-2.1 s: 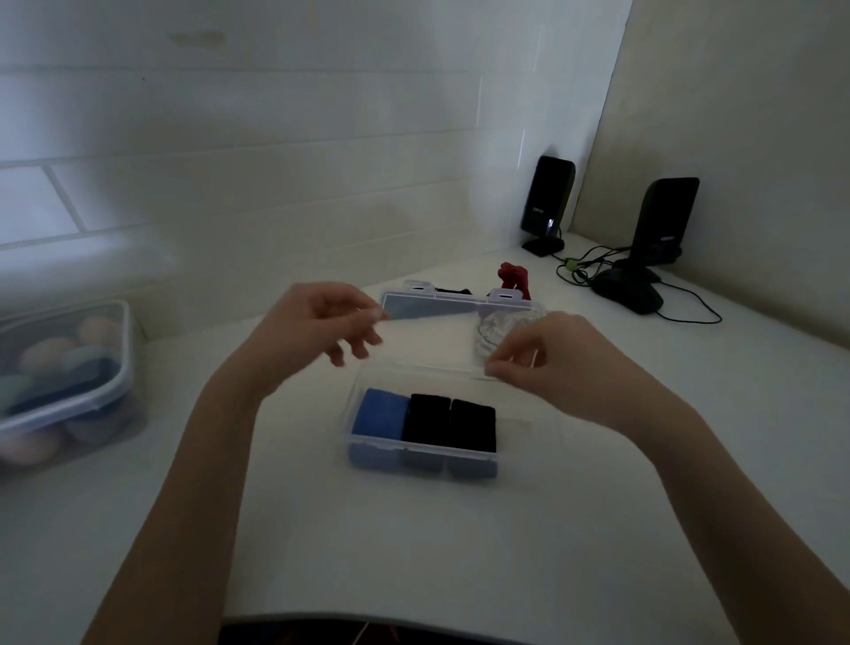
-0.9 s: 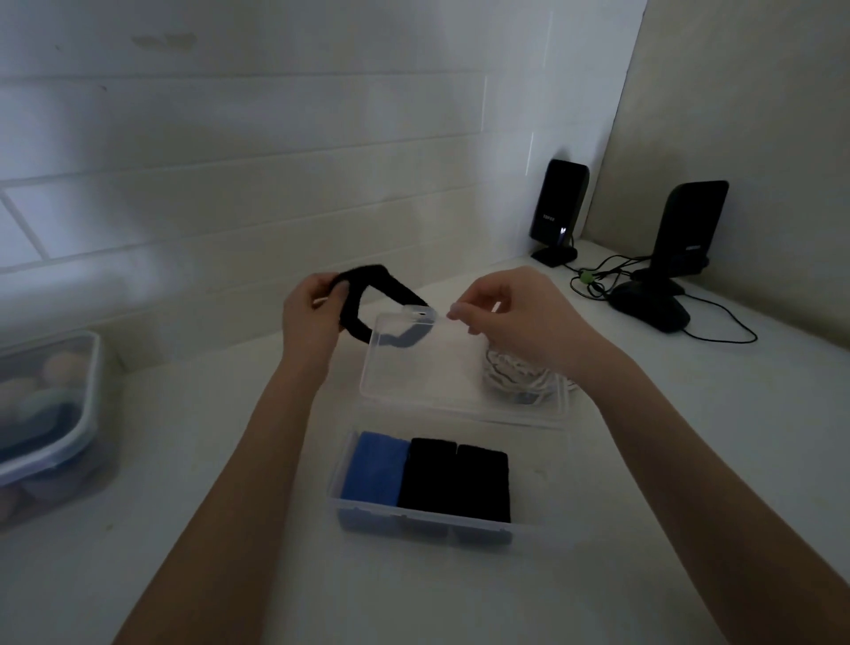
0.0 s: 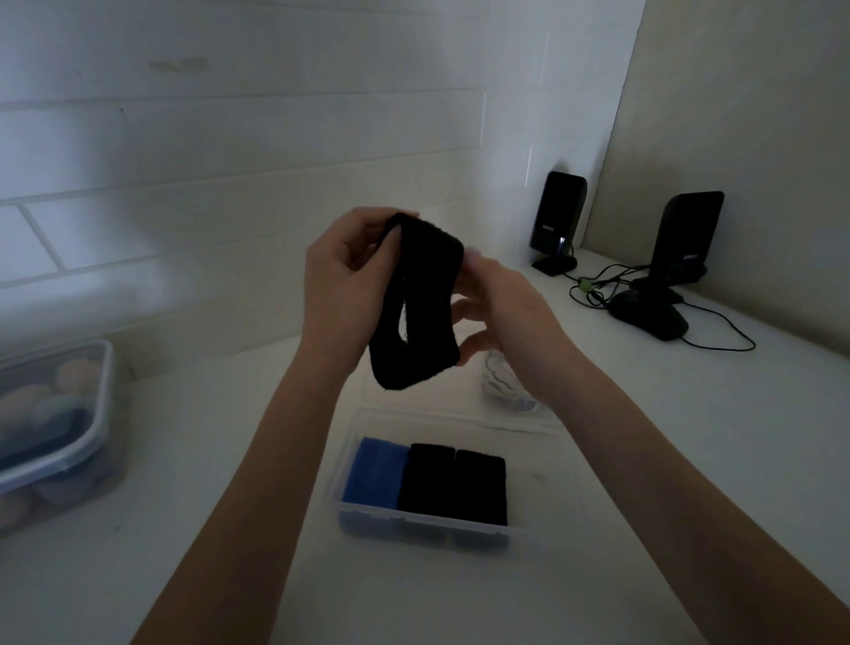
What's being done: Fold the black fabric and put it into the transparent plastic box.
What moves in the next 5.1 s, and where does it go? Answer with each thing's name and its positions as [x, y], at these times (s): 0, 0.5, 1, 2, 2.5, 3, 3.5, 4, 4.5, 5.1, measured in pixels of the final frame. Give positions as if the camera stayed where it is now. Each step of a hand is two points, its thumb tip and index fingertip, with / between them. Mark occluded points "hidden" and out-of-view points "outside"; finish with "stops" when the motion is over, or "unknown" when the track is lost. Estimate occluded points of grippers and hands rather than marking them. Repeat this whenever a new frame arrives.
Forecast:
black fabric headband: [418, 301] [435, 321] [475, 332] [474, 287] [452, 309] [432, 319] [435, 311] [441, 307] [447, 310] [461, 353]
left hand: [402, 233]/[414, 221] [410, 246]/[444, 256] [498, 367]/[484, 289] [471, 322]/[462, 322] [425, 312]/[444, 304] [419, 297]/[448, 282] [425, 276]/[453, 265] [426, 283]/[453, 269] [456, 289]/[466, 277] [474, 327]/[432, 248]
right hand: [456, 248]/[416, 277] [430, 292]/[445, 277] [471, 258]/[483, 262] [482, 238]/[459, 282] [449, 331]/[461, 318] [445, 349]/[428, 322] [444, 284]/[430, 299] [451, 273]/[443, 295] [452, 273]/[455, 305] [443, 293]/[453, 313]

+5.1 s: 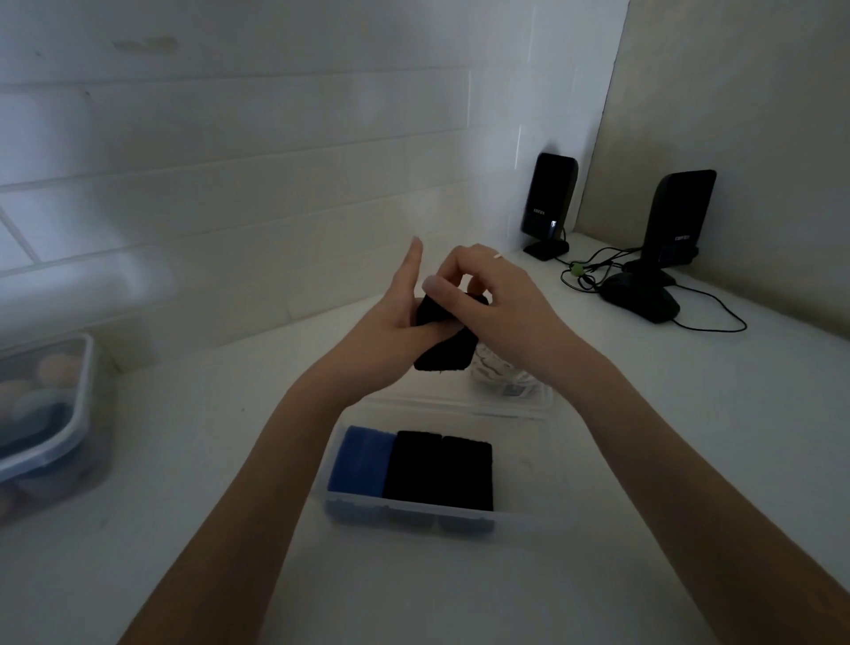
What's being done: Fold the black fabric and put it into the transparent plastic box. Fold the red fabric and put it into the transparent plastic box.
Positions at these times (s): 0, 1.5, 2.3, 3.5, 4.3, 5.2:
black fabric headband: [446, 339] [530, 418] [526, 495] [519, 490] [537, 499] [537, 499]
red fabric scrunchie: hidden [515, 297] [515, 297] [515, 297] [515, 297] [460, 343]
left hand: [459, 312]/[415, 232] [502, 400]/[504, 386] [479, 462]/[495, 456] [496, 460]/[505, 454] [504, 514]/[518, 477] [419, 329]/[395, 296]
right hand: [425, 278]/[436, 298] [514, 355]/[501, 356] [498, 425]/[479, 416] [497, 474]/[517, 451] [566, 330]/[515, 305] [472, 327]/[474, 313]

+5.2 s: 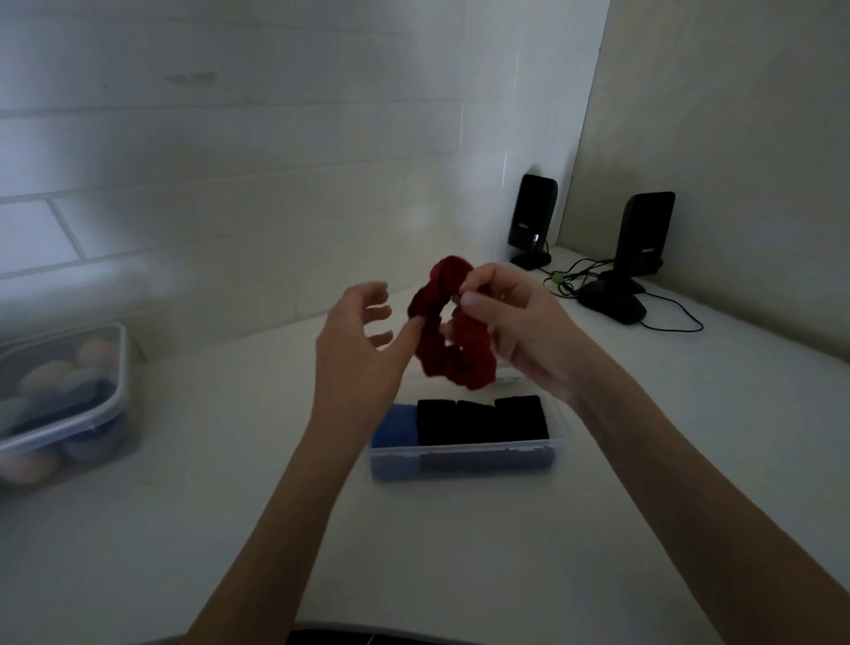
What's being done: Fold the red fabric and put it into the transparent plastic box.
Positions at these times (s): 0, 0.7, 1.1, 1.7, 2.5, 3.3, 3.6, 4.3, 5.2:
red fabric scrunchie: [452, 324] [445, 336] [447, 362] [417, 374] [409, 415] [407, 420] [415, 422] [415, 423] [406, 421]
left hand: [418, 314]/[398, 287] [435, 338]/[443, 297] [447, 371]/[456, 341] [426, 374]/[433, 346] [405, 401]/[404, 393] [396, 410]/[406, 393] [405, 412]/[389, 414] [406, 412]/[398, 411] [344, 380]/[399, 384]
right hand: [462, 308]/[463, 298] [462, 344]/[454, 307] [468, 354]/[448, 325] [426, 357]/[420, 350] [417, 406]/[434, 390] [414, 431]/[409, 402] [410, 428]/[413, 406] [407, 433]/[403, 412] [570, 337]/[552, 288]

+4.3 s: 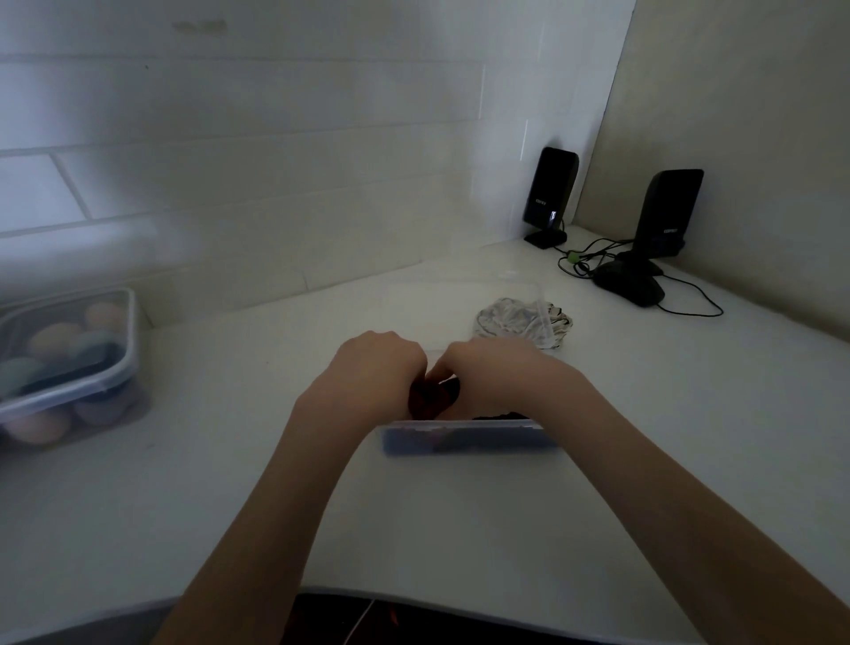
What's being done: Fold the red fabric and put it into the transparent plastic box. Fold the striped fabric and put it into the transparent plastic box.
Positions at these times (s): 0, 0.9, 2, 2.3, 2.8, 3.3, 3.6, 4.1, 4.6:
striped fabric headband: [522, 324] [522, 324] [524, 286] [492, 299] [469, 310] [476, 330] [471, 303] [483, 329] [487, 331]
left hand: [417, 386]/[410, 385] [357, 351]/[413, 357] [482, 299]/[458, 266] [461, 296]/[468, 287] [373, 292]/[376, 279] [472, 298]/[481, 252] [478, 310]/[483, 288] [465, 322]/[451, 318] [444, 312]/[431, 293]
right hand: [419, 407]/[414, 387] [588, 316]/[572, 265] [568, 224]/[521, 231] [561, 230]/[494, 254] [538, 263]/[518, 273] [472, 341]/[454, 315] [503, 290]/[491, 275] [488, 282]/[445, 311] [518, 311]/[514, 306]

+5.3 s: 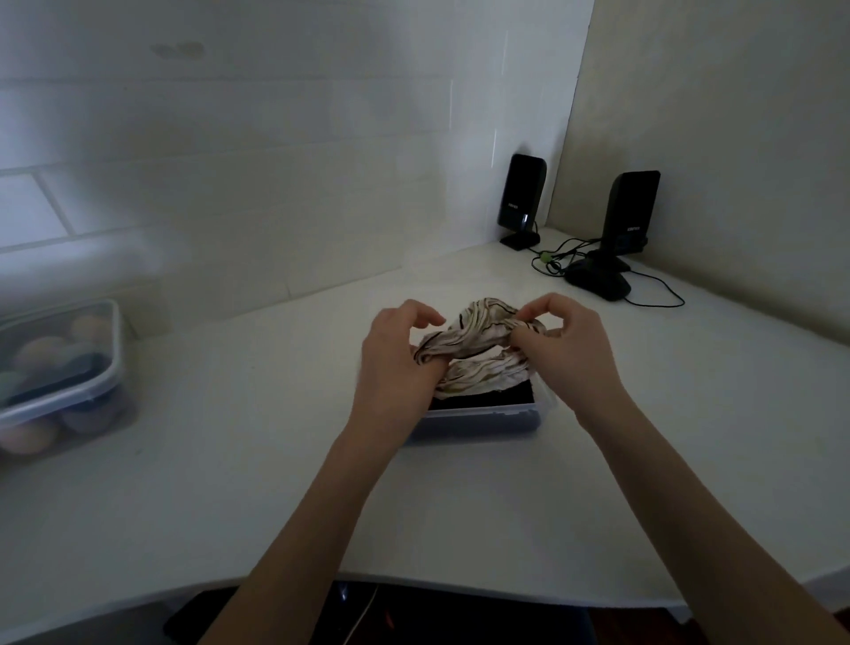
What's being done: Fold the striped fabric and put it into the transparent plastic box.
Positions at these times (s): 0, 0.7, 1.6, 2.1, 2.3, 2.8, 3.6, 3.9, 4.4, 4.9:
striped fabric headband: [475, 348] [467, 374] [473, 382] [467, 386] [463, 385] [457, 388] [467, 379] [469, 379] [471, 381] [456, 375]
left hand: [437, 352]/[445, 321] [430, 368]/[448, 334] [463, 400]/[464, 371] [448, 401]/[458, 370] [449, 397]/[459, 368] [434, 397]/[453, 366] [434, 378]/[436, 346] [440, 380]/[447, 354] [435, 386]/[440, 366] [348, 311]/[352, 304]
right hand: [508, 329]/[510, 323] [500, 363]/[498, 352] [480, 389]/[472, 364] [487, 394]/[487, 367] [472, 384]/[442, 338] [497, 394]/[486, 375] [510, 379]/[484, 337] [504, 386]/[483, 359] [500, 384]/[493, 372] [529, 320]/[532, 291]

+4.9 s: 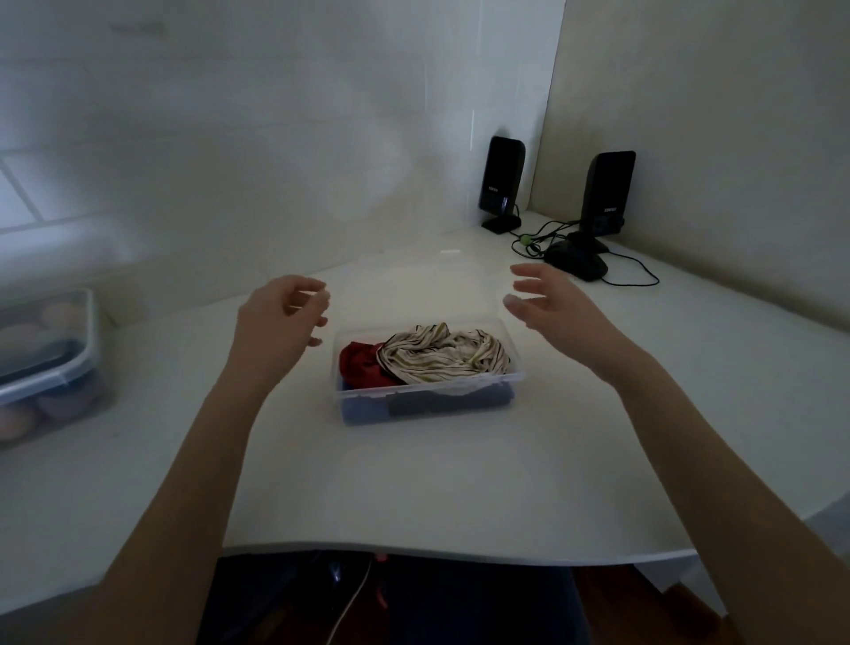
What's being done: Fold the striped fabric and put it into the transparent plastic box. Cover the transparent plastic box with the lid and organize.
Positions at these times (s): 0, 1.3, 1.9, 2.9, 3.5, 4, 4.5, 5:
transparent plastic box with hinged lid: [428, 374] [416, 373] [418, 374] [419, 373] [418, 368] [378, 344] [254, 316] [179, 302]
left hand: [323, 292]/[327, 286] [370, 378]/[361, 346] [389, 389]/[368, 343] [391, 411]/[369, 344] [388, 407]/[366, 340] [360, 368]/[354, 340] [233, 343]/[259, 320] [165, 329]/[188, 307]
right hand: [501, 298]/[505, 271] [485, 345]/[482, 310] [466, 361]/[463, 332] [456, 397]/[461, 334] [457, 392]/[464, 327] [435, 354]/[427, 318] [320, 318]/[310, 288] [254, 303]/[237, 273]

